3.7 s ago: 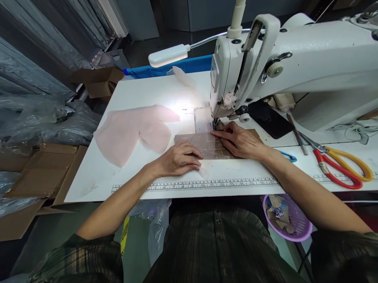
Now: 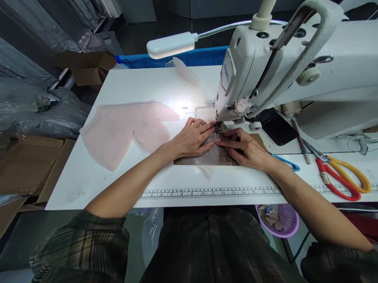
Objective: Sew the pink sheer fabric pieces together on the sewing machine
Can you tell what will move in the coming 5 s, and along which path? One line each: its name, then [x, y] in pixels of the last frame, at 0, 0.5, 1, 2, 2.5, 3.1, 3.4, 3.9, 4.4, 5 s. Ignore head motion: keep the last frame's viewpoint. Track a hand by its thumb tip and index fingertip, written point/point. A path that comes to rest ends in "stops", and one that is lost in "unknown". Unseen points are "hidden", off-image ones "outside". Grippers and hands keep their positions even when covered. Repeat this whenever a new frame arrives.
left hand: [213, 144]/[216, 132] [214, 151]/[215, 148] [213, 152]/[215, 145] [210, 158]/[214, 160] [212, 156]/[215, 157] [215, 154]/[214, 156] [215, 153]/[214, 155] [213, 154]/[213, 154] [213, 149]/[212, 152] [213, 148]/[212, 153]
right hand: [228, 149]/[216, 146] [228, 149]/[216, 145] [227, 149]/[216, 142] [226, 150]/[217, 140] [226, 150]/[217, 140] [231, 144]/[222, 142] [227, 155]/[216, 148] [222, 153]/[216, 151] stops

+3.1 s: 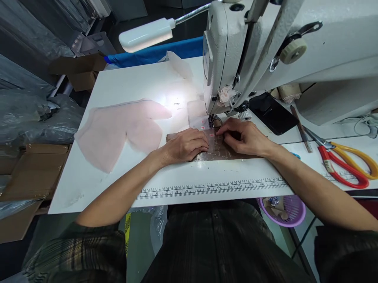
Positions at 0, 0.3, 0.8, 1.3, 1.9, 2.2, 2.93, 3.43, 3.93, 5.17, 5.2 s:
long pink sheer fabric piece: [196, 105] [196, 106] [195, 107] [194, 106] [193, 106] [193, 105] [189, 104] [184, 103] [182, 104] stops
left hand: [207, 150]/[207, 151] [207, 148]/[208, 150] [206, 149]/[206, 149] [205, 144]/[205, 147] [206, 143]/[206, 148] [207, 150]/[209, 150] [208, 152]/[209, 151] [205, 154]/[209, 149] [207, 151]/[209, 141] [204, 144]/[209, 129] [204, 144]/[209, 129]
right hand: [224, 137]/[215, 136] [220, 150]/[209, 143] [216, 148]/[210, 146] [213, 148]/[210, 147] [214, 149]/[210, 148] [216, 145]/[211, 145] [221, 141]/[210, 139] [220, 139]/[209, 133] [221, 141]/[209, 135] unknown

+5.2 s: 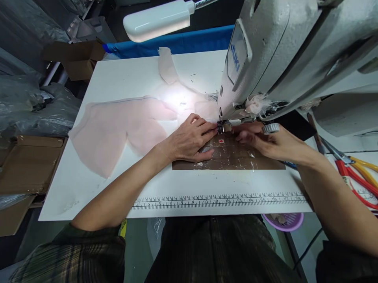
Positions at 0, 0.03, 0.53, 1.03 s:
long pink sheer fabric piece: [189, 102] [189, 102] [188, 101] [182, 90]
left hand: [213, 150]/[219, 134] [213, 150]/[219, 134] [212, 144]/[218, 123] [208, 117]/[210, 111]

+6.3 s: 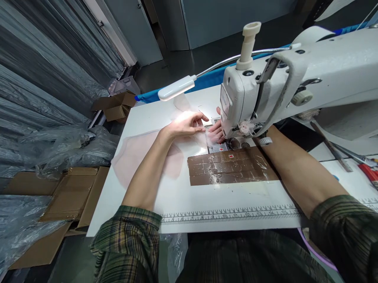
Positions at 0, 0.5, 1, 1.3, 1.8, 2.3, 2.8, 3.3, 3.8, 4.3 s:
long pink sheer fabric piece: [195, 127] [197, 128] [204, 112] [198, 112] [198, 120] [199, 119] [200, 121] [199, 121] [212, 162] [209, 171]
blue thread snips: hidden hidden [312, 173] [312, 173] [301, 167] [266, 154] [233, 145] [232, 146] [267, 153] [247, 164]
left hand: [207, 133]/[207, 124] [197, 119]/[195, 117] [203, 113]/[208, 104] [208, 130]/[215, 125] [210, 151]/[215, 141] [211, 153]/[214, 150] [211, 151]/[210, 155] [213, 152]/[212, 156] [265, 260]/[255, 227] [248, 225]/[246, 222]

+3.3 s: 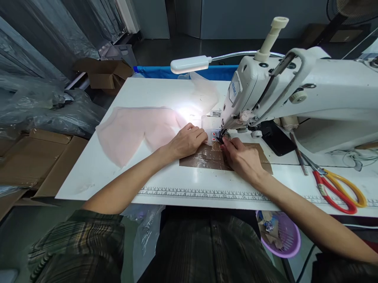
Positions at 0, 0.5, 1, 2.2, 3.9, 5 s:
long pink sheer fabric piece: [200, 107] [204, 146] [199, 154] [201, 150] [202, 154] [200, 146]
blue thread snips: [223, 138] [251, 148] [233, 154] hidden [274, 159] [274, 159]
left hand: [206, 139]/[203, 143] [231, 229]/[229, 205] [223, 203]/[222, 201] [210, 133]/[199, 127] [214, 134]/[212, 140] [197, 117]/[199, 118]
right hand: [226, 148]/[224, 139] [249, 153]/[242, 148] [233, 150]/[237, 165] [245, 158]/[241, 154] unknown

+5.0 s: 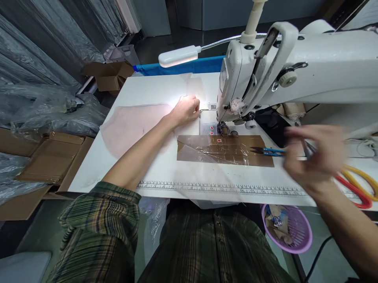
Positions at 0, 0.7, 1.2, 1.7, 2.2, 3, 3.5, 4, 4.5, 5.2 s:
long pink sheer fabric piece: [199, 141] [200, 144] [200, 145] [201, 147] [200, 148] [203, 133] [202, 132] [205, 124] stops
left hand: [195, 112]/[197, 113] [214, 135]/[218, 128] [214, 132]/[218, 130] [209, 136]/[216, 139] [208, 135]/[216, 137] [211, 153]/[217, 135] [210, 119]/[211, 117] [212, 144]/[212, 145] [211, 145]/[210, 139] [214, 145]/[217, 147]
right hand: [271, 145]/[262, 132] [222, 146]/[217, 138] [222, 146]/[219, 136] [224, 147]/[220, 136] [225, 147]/[220, 136] [237, 141]/[233, 135] [238, 141]/[233, 134] [222, 147]/[217, 142] [219, 144]/[219, 145] [220, 140]/[219, 146]

